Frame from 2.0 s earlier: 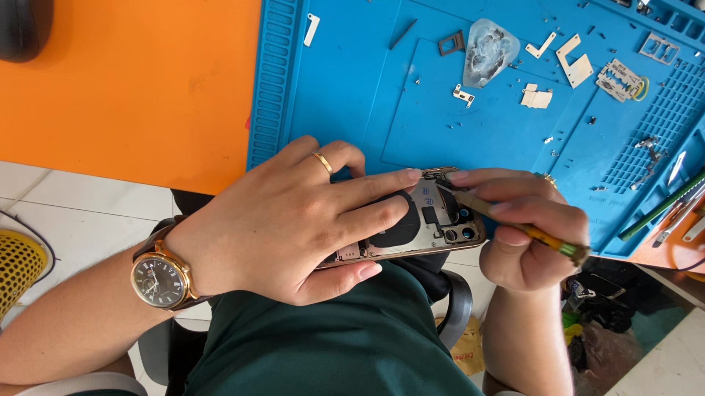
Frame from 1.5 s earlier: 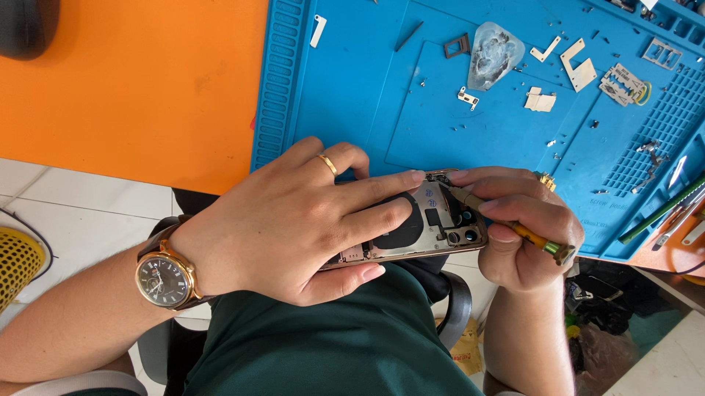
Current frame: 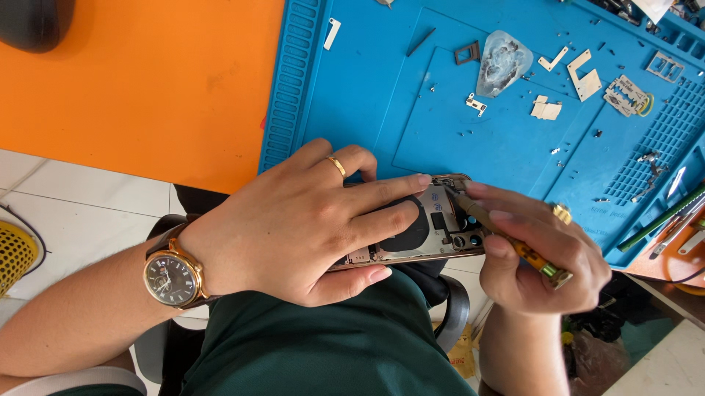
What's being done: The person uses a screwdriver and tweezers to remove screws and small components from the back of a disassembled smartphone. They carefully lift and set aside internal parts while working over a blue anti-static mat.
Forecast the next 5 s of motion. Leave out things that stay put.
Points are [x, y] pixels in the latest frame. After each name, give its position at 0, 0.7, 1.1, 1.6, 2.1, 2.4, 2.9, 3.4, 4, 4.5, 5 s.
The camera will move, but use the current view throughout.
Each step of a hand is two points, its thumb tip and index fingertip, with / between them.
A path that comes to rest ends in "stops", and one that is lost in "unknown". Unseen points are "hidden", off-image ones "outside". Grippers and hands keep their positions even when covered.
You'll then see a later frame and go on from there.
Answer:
yellow precision screwdriver: [509, 238] [483, 250] [482, 251] [502, 248] [516, 253] [514, 243] [577, 282] outside outside [676, 227] [585, 202]
metal tweezers: hidden hidden hidden hidden hidden hidden hidden hidden hidden [654, 270] [584, 182]
left hand: [385, 273]/[410, 215] [389, 275]/[411, 218] [388, 276]/[410, 218] [385, 278]/[410, 219] [385, 271]/[413, 212] [385, 260]/[407, 211] [400, 256]/[433, 212] [389, 252]/[426, 205] [391, 260]/[418, 211] [383, 268]/[423, 208] [384, 266]/[417, 204]
right hand: [499, 238]/[505, 219] [472, 242]/[483, 241] [467, 242]/[481, 238] [497, 246]/[505, 234] [513, 263]/[527, 242] [502, 246]/[512, 232] [576, 300]/[549, 269] outside outside [643, 303]/[632, 327] [525, 197]/[523, 170]

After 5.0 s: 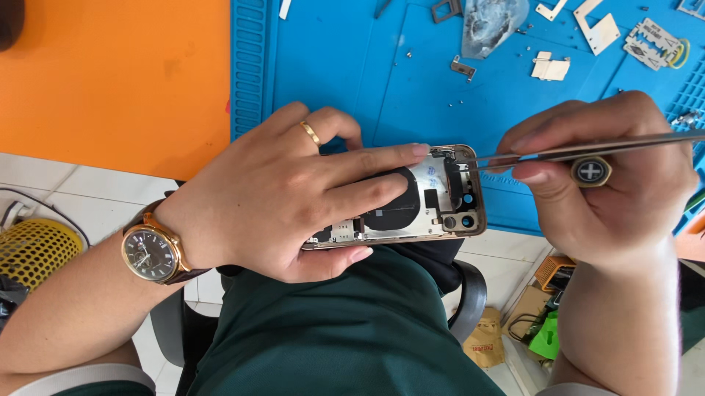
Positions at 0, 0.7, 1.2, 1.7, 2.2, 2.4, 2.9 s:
yellow precision screwdriver: [590, 172] [530, 158] [530, 158] [527, 161] [527, 162] [567, 191] [508, 274]
metal tweezers: [589, 148] [546, 135] [543, 135] [541, 139] [541, 140] [567, 163] [508, 245]
right hand: [520, 169]/[520, 140] [477, 158]/[476, 133] [477, 155]/[478, 133] [477, 157]/[475, 134] [479, 160]/[476, 136] [503, 178]/[521, 139] [489, 226]/[512, 219]

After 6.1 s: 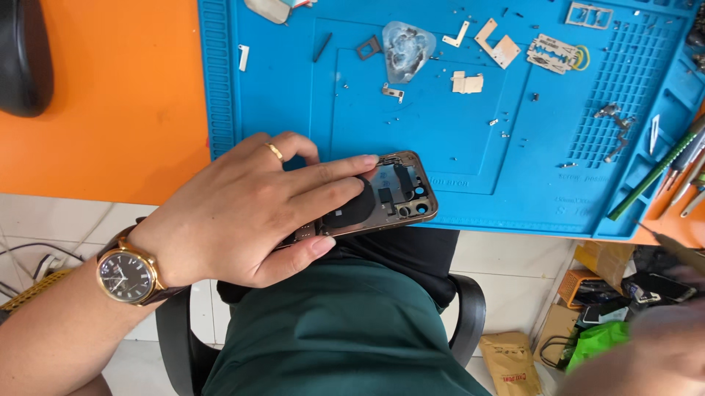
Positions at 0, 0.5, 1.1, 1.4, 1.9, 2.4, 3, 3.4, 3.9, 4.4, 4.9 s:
yellow precision screwdriver: [677, 249] [528, 198] [530, 183] [527, 174] [531, 192] [429, 231] [424, 221] stops
right hand: outside/[680, 247] [531, 190]/[518, 183] [539, 166]/[523, 178] [537, 151]/[521, 173] [538, 183]/[525, 182] [427, 224]/[436, 227] [421, 209]/[429, 211] [419, 207]/[427, 208] [419, 207]/[428, 212] stops

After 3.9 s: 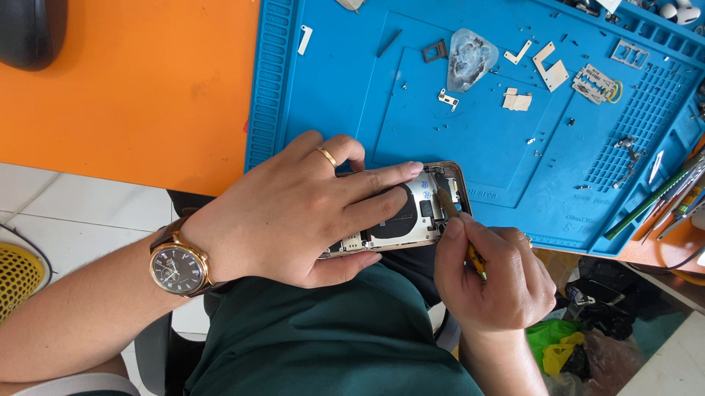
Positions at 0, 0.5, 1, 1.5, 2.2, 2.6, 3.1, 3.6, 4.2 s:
disassembled smartphone housing: [390, 210] [390, 210] [391, 210] [390, 210] [419, 204] stops
yellow precision screwdriver: [460, 231] [461, 230] [462, 229] [462, 230] [496, 225] [497, 221] [495, 220] [494, 219] [490, 214]
left hand: [378, 258]/[403, 201] [378, 258]/[403, 202] [378, 258]/[401, 201] [378, 258]/[401, 203] [404, 252]/[422, 164] [409, 249]/[433, 162] stops
right hand: [460, 219]/[466, 224] [461, 220]/[467, 226] [461, 219]/[469, 227] [463, 221]/[467, 228] [496, 213]/[505, 222] [498, 206]/[504, 221] [497, 203]/[500, 222] [494, 203]/[497, 219] [491, 203]/[498, 215]

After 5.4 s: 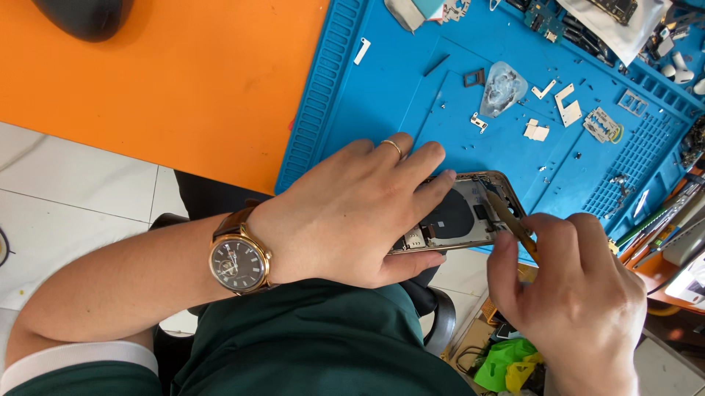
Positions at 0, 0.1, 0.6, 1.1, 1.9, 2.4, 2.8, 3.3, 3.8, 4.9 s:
disassembled smartphone housing: [449, 213] [448, 212] [447, 212] [448, 212] [447, 212] [444, 216] [426, 218] [425, 216] [432, 229] [426, 239]
yellow precision screwdriver: [515, 228] [508, 220] [503, 218] [505, 219] [495, 217] [490, 217] [626, 274] [627, 251] [538, 235] [505, 221]
left hand: [439, 260]/[444, 176] [439, 257]/[441, 174] [437, 256]/[441, 175] [437, 254]/[439, 174] [431, 255]/[444, 173] [432, 259]/[449, 176] [398, 255]/[442, 178] [408, 256]/[433, 178] [392, 253]/[438, 199] [386, 245]/[440, 210]
right hand: [500, 237]/[526, 228] [507, 235]/[527, 238] [501, 256]/[522, 238] [491, 237]/[531, 256] [503, 236]/[513, 243] [473, 241]/[506, 244] [640, 275]/[645, 269] [648, 254]/[615, 242] [502, 222]/[503, 218] [490, 238]/[476, 215]

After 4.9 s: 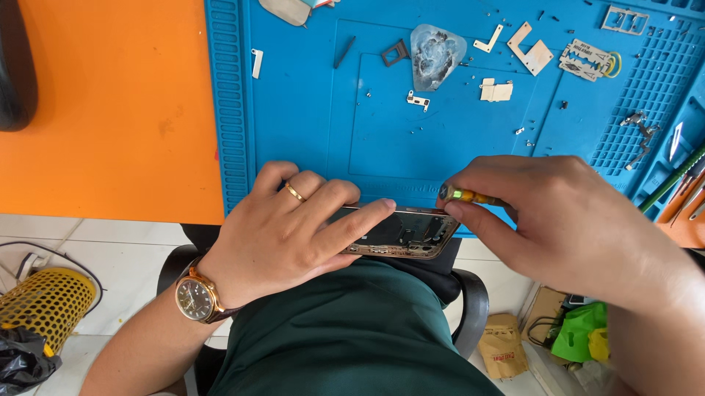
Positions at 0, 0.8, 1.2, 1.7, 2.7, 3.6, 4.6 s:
yellow precision screwdriver: [471, 197] [448, 200] [589, 229] [530, 228] [523, 228] [507, 240] [534, 212]
left hand: [358, 243]/[387, 202] [362, 238]/[385, 201] [367, 263]/[370, 195] [388, 280]/[376, 196] [398, 260]/[438, 187] [396, 265]/[434, 186] [386, 255]/[394, 200]
right hand: [454, 221]/[442, 196] [448, 222]/[427, 198] [568, 230]/[527, 184] [535, 238]/[542, 226] [502, 227]/[515, 214] [485, 237]/[506, 223] [516, 203]/[524, 192]

